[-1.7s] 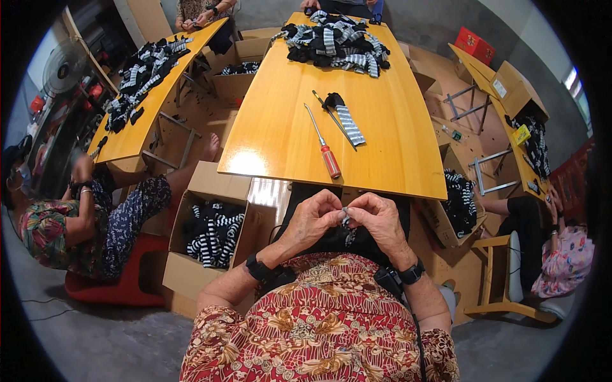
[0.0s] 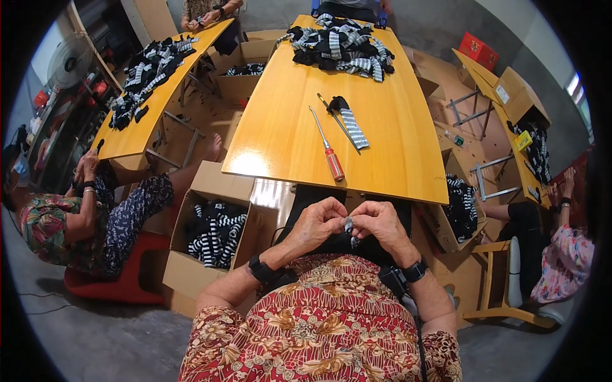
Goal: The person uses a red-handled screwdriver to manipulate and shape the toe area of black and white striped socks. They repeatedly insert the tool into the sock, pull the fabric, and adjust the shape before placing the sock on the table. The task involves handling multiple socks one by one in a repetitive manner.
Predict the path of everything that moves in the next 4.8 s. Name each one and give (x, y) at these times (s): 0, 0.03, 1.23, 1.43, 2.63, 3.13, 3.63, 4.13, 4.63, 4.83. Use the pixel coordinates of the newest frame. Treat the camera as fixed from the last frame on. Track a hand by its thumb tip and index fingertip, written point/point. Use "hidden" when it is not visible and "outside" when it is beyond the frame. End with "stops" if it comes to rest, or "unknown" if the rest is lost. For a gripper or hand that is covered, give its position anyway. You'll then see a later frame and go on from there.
black and grey striped sock: (350, 229) (350, 229) (344, 227) (344, 226) (343, 228) (341, 227) (342, 226) (337, 218) (348, 219) (349, 217)
left hand: (345, 221)/(344, 216) (345, 221)/(344, 216) (339, 217)/(339, 210) (340, 217)/(340, 210) (334, 220)/(339, 210) (333, 221)/(337, 208) (338, 219)/(340, 211) (331, 211)/(335, 201) (345, 206)/(345, 195) (347, 200)/(344, 191)

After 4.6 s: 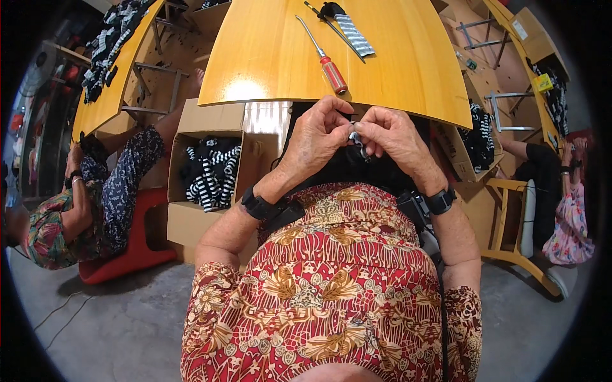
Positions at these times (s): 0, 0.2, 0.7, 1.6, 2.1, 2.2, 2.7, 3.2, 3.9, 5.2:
black and grey striped sock: (357, 141) (357, 138) (361, 132) (373, 118) (364, 112) (364, 112) (360, 111) (362, 109) (359, 114) (356, 120)
left hand: (352, 125)/(350, 111) (353, 118)/(348, 107) (357, 121)/(355, 109) (371, 119)/(370, 117) (364, 118)/(358, 118) (360, 111)/(354, 112) (355, 108)/(344, 107) (356, 108)/(348, 108) (353, 104)/(346, 108) (353, 112)/(351, 114)
right hand: (358, 126)/(364, 135) (366, 131)/(371, 136) (373, 124)/(376, 126) (382, 121)/(385, 116) (374, 117)/(372, 117) (374, 114)/(372, 116) (371, 115)/(376, 121) (376, 109)/(375, 110) (370, 117)/(367, 112) (368, 122)/(369, 127)

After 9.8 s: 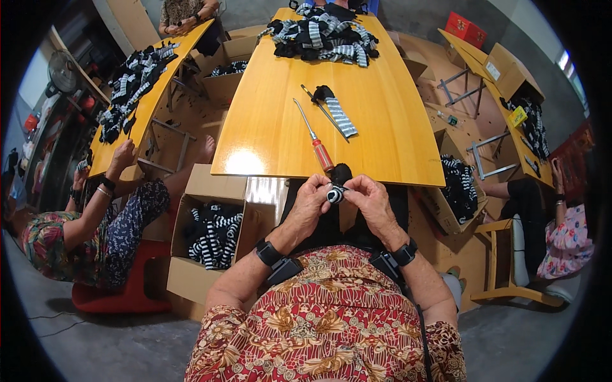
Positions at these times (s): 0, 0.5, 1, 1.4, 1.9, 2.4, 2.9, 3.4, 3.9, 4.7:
black and grey striped sock: (337, 189) (334, 192) (343, 190) (335, 191) (352, 193) (337, 190) (350, 192) (341, 194) (342, 200) (340, 203)
left hand: (333, 183)/(331, 185) (335, 190)/(332, 187) (335, 184)/(335, 185) (334, 185)/(330, 186) (343, 188)/(344, 184) (335, 179)/(331, 180) (342, 189)/(341, 188) (337, 185)/(333, 185) stops
right hand: (347, 192)/(347, 191) (346, 192)/(346, 189) (348, 189)/(349, 189) (345, 189)/(345, 189) (351, 180)/(352, 181) (351, 180)/(351, 181) (349, 177)/(349, 180) (349, 181)/(348, 184) (350, 185)/(349, 190) (350, 190)/(346, 192)

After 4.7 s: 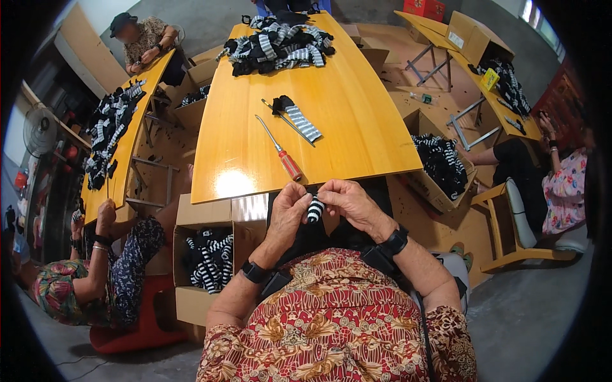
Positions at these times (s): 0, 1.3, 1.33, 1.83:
black and grey striped sock: (315, 208) (310, 190) (313, 190) (309, 193)
left hand: (310, 195)/(306, 196) (305, 180)/(302, 182) stops
right hand: (322, 193)/(319, 196) (325, 182)/(326, 185) (326, 181)/(327, 184) (320, 183)/(323, 182)

